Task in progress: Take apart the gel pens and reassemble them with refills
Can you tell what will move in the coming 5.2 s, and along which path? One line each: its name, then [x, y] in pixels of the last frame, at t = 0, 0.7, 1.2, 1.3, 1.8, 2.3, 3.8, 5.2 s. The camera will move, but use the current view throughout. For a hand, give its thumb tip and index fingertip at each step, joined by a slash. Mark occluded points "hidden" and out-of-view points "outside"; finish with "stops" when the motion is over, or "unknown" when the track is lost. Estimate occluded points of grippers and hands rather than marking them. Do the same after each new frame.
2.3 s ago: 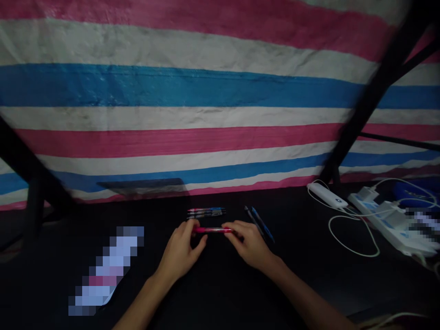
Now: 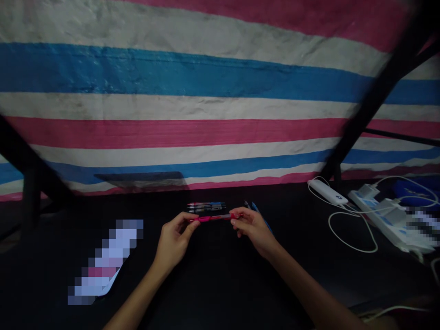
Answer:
right hand: [232, 220]/[231, 217] [237, 217]/[239, 209] [249, 206]/[249, 199] [254, 202]/[253, 196] [252, 202]/[253, 197] [247, 207]/[246, 201] [235, 220]/[234, 216] [233, 222]/[233, 220]

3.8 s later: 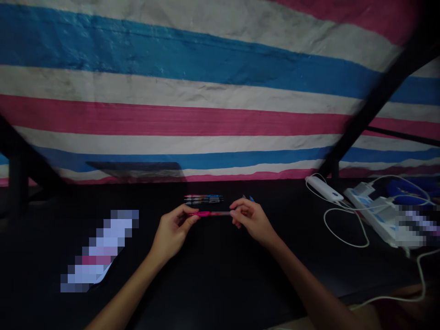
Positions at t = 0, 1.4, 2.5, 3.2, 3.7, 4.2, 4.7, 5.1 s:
pink gel pen: [215, 214] [215, 212] [224, 215] [231, 218] [235, 209] [218, 210] [229, 200] [232, 204]
left hand: [199, 216]/[198, 214] [198, 215]/[197, 212] [206, 222]/[202, 234] [219, 244]/[218, 239] [214, 227]/[220, 228] [212, 224]/[214, 237] [209, 219]/[213, 221] [197, 214]/[197, 216]
right hand: [232, 213]/[232, 208] [231, 214]/[230, 212] [239, 204]/[240, 216] [245, 196]/[240, 199] [249, 184]/[244, 190] [227, 183]/[225, 190] [239, 174]/[235, 193] [241, 174]/[241, 192]

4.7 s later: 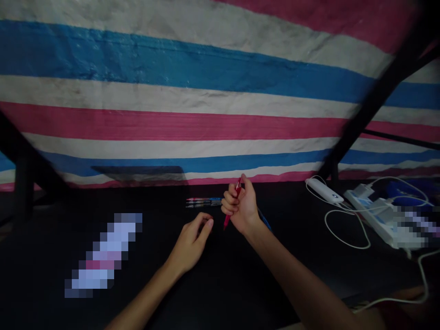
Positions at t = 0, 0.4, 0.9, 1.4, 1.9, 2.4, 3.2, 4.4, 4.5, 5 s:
pink gel pen: [232, 203] [236, 207] [245, 205] [259, 202] [270, 216] [264, 218] [261, 213] stops
grey gel pen: [203, 205] [203, 205] [203, 205] [205, 210] [207, 211] [208, 212] [208, 214] [209, 217] [209, 218] [196, 207]
left hand: [213, 222]/[216, 224] [201, 217]/[200, 219] [195, 215]/[194, 203] [193, 216]/[194, 216] [191, 220]/[197, 215] [191, 220]/[197, 216] [189, 222]/[198, 217] [202, 223]/[206, 216] [201, 222]/[206, 219] [202, 214]/[200, 211]
right hand: [241, 178]/[238, 196] [243, 177]/[244, 195] [251, 176]/[251, 192] [262, 180]/[255, 187] [263, 205]/[263, 205] [258, 204]/[257, 203] unknown

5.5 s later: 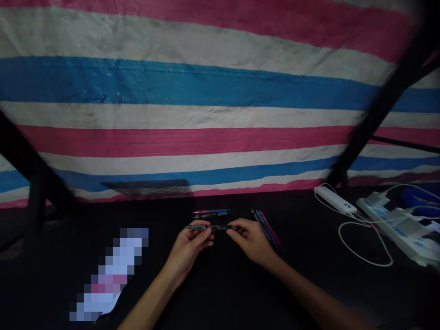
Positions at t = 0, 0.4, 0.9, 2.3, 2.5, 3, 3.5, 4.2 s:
grey gel pen: [209, 227] [223, 225] [221, 230] [224, 228] [222, 230] [222, 222] stops
left hand: [210, 231]/[209, 226] [210, 232]/[210, 227] [212, 233]/[215, 228] [209, 229]/[210, 236] [206, 230]/[209, 240] [205, 227]/[207, 221] [205, 227]/[204, 226] [205, 225]/[204, 222]
right hand: [230, 232]/[227, 230] [240, 224]/[238, 222] [234, 229]/[232, 234] [241, 224]/[241, 235] [239, 228]/[236, 231] [241, 223]/[236, 220] [242, 225]/[241, 222] [241, 223]/[237, 221]

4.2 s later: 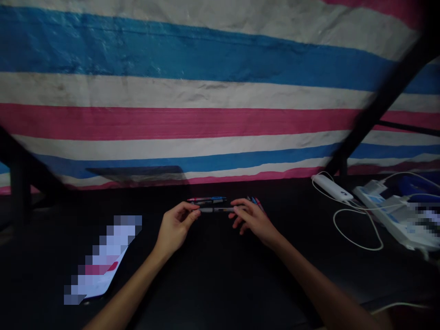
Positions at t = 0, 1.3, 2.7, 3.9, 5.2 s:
left hand: [199, 213]/[198, 210] [200, 209]/[199, 215] [201, 212]/[199, 207] [205, 214]/[204, 204] [204, 211]/[206, 212]
right hand: [235, 210]/[232, 208] [239, 208]/[242, 201] [244, 203]/[243, 198] [240, 205]/[238, 212] [237, 207]/[235, 213]

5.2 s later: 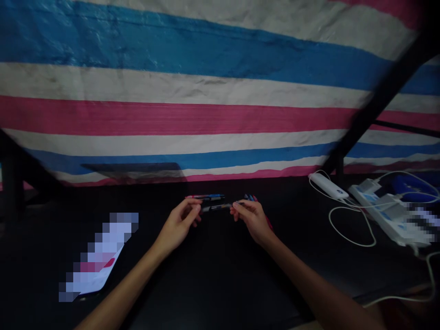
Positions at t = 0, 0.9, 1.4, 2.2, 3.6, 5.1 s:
grey gel pen: [218, 207] [221, 211] [225, 213] [260, 215] [271, 206] [269, 211]
left hand: [201, 208]/[204, 208] [207, 218]/[209, 217] [216, 226]/[218, 221] [209, 219]/[210, 215] [197, 214]/[200, 205] [205, 211]/[208, 211]
right hand: [235, 204]/[232, 210] [236, 204]/[234, 207] [240, 199]/[238, 202] [274, 186]/[273, 203] [266, 189]/[265, 184] [232, 213]/[231, 217]

